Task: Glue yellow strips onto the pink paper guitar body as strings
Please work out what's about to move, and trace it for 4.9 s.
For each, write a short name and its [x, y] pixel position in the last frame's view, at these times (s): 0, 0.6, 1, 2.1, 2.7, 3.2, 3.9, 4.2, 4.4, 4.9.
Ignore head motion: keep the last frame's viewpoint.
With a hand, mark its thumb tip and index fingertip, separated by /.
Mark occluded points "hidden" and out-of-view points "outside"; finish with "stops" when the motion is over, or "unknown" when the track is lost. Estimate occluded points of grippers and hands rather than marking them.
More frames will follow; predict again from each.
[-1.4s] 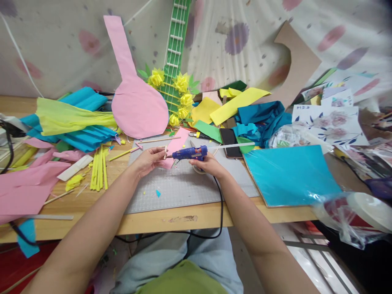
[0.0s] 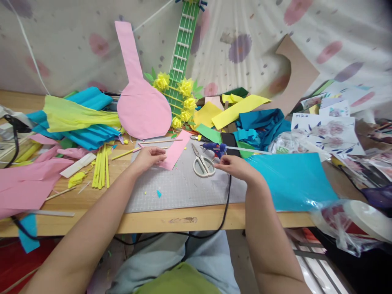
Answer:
short thin wooden stick: [164, 153] [168, 157] [180, 150] [181, 152] [170, 164] [169, 164] [171, 164] [172, 164] [171, 165] hidden
left hand: [169, 157]/[167, 152] [168, 162]/[169, 150] [156, 147]/[156, 143] [171, 154]/[175, 139] [168, 155]/[170, 139] [168, 154]/[170, 140] [169, 163]/[168, 164] [169, 164]/[167, 166] [169, 164]/[168, 166] [171, 166]/[169, 162]
right hand: [212, 164]/[222, 167] [172, 158]/[171, 158] [183, 150]/[184, 152] [186, 153]/[187, 154] [175, 163]/[175, 164] stops

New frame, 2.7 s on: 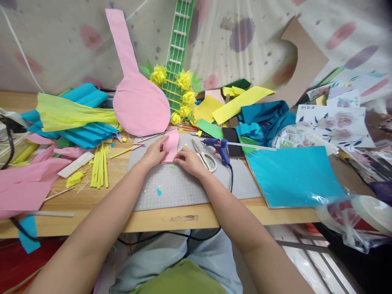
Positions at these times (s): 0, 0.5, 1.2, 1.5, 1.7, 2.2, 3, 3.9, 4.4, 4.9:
left hand: [167, 152]/[169, 136] [167, 152]/[169, 137] [168, 161]/[167, 162] [168, 162]/[167, 163] [168, 162]/[167, 163] [170, 163]/[169, 160] [168, 160]/[168, 159] [169, 159]/[170, 153] [168, 161]/[168, 161] [168, 159]/[168, 160]

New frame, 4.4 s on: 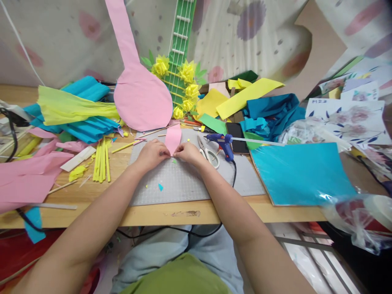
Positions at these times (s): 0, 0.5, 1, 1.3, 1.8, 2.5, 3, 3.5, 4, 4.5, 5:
left hand: [170, 156]/[170, 157] [170, 154]/[170, 155] [169, 155]/[169, 154] [170, 155]/[169, 155] [170, 155]/[169, 155] [172, 155]/[166, 153] [170, 152]/[167, 152] [170, 152]/[165, 153] [174, 147]/[175, 151] [170, 140]/[171, 142] [169, 141]/[167, 143]
right hand: [173, 156]/[175, 156] [174, 155]/[174, 155] [173, 156]/[175, 155] [173, 154]/[175, 155] [174, 155]/[176, 155] [173, 154]/[175, 154] [174, 153]/[175, 154] [172, 154]/[174, 154] [175, 147]/[175, 148] [175, 145]/[175, 146] [218, 159]/[226, 164]

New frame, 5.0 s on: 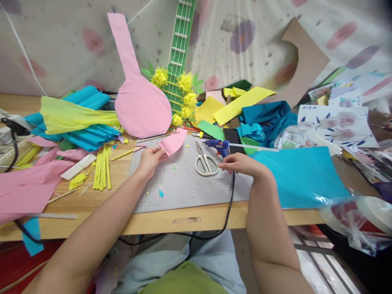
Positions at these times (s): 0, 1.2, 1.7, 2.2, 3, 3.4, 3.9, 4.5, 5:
blue hot glue gun: [220, 146] [219, 146] [219, 146] [205, 141] [200, 141] [199, 139] [206, 133] [208, 133] [205, 134]
small pink paper strip: [173, 143] [173, 144] [173, 145] [170, 144] [170, 145] [177, 146] [182, 146] stops
left hand: [169, 148]/[167, 150] [170, 149]/[169, 149] [170, 149]/[168, 151] [165, 149]/[165, 149] [164, 151]/[163, 152] [175, 153]/[174, 154] [178, 152]/[178, 151] [180, 150]/[176, 153] [177, 151]/[175, 152]
right hand: [216, 165]/[225, 170] [214, 152]/[219, 147] [215, 151]/[218, 148] [201, 148]/[201, 153] [194, 145]/[195, 149] [187, 147]/[192, 143] [192, 142]/[196, 141] [194, 141]/[199, 138] [192, 143]/[196, 140]

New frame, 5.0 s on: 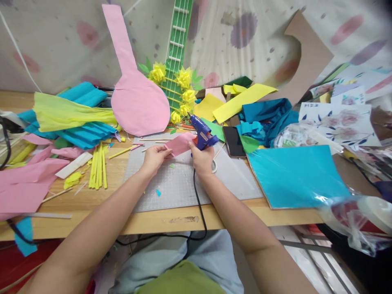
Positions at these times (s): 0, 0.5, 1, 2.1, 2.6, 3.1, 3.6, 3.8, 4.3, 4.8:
blue hot glue gun: [203, 132] [205, 131] [202, 139] [192, 148] [190, 147] [190, 145] [189, 143] [204, 134] [229, 135] [218, 145]
small pink paper strip: [180, 145] [180, 145] [169, 141] [172, 140] [174, 139] [174, 138] [177, 144] [175, 143] [171, 140] [165, 138]
left hand: [175, 150]/[173, 150] [174, 150]/[171, 152] [166, 145]/[164, 147] [168, 147]/[165, 150] [170, 148]/[169, 152] [170, 147]/[168, 151] [173, 150]/[170, 153] [171, 149]/[166, 151] [164, 142]/[161, 145] [161, 142]/[157, 144]
right hand: [191, 141]/[194, 138] [193, 140]/[198, 138] [197, 147]/[201, 151] [188, 156]/[189, 152] [187, 155]/[187, 152] [185, 154]/[185, 149] [184, 151]/[185, 148] [196, 140]/[197, 140] [221, 140]/[222, 146] [214, 156]/[224, 154]

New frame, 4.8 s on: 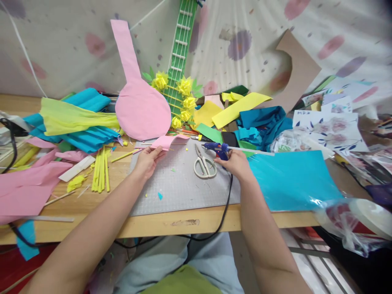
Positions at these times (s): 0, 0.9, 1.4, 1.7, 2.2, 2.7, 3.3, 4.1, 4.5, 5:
small pink paper strip: [168, 142] [177, 145] [176, 145] [175, 144] [170, 141] [169, 141] [169, 142] [174, 143] stops
white-handled scissors: [203, 163] [203, 163] [203, 163] [203, 163] [202, 163] [203, 160] [195, 168] [187, 161] stops
left hand: [163, 146]/[160, 148] [174, 155]/[173, 153] [174, 155]/[172, 153] [172, 152]/[171, 152] [166, 149]/[166, 150] [165, 149]/[164, 148] [167, 151]/[166, 149] [171, 153]/[164, 150] stops
right hand: [214, 160]/[223, 159] [174, 155]/[176, 154] [174, 155]/[176, 153] [172, 154]/[174, 151] [193, 159]/[200, 161] [206, 164]/[210, 166] [194, 175]/[199, 166] [188, 169]/[193, 168] stops

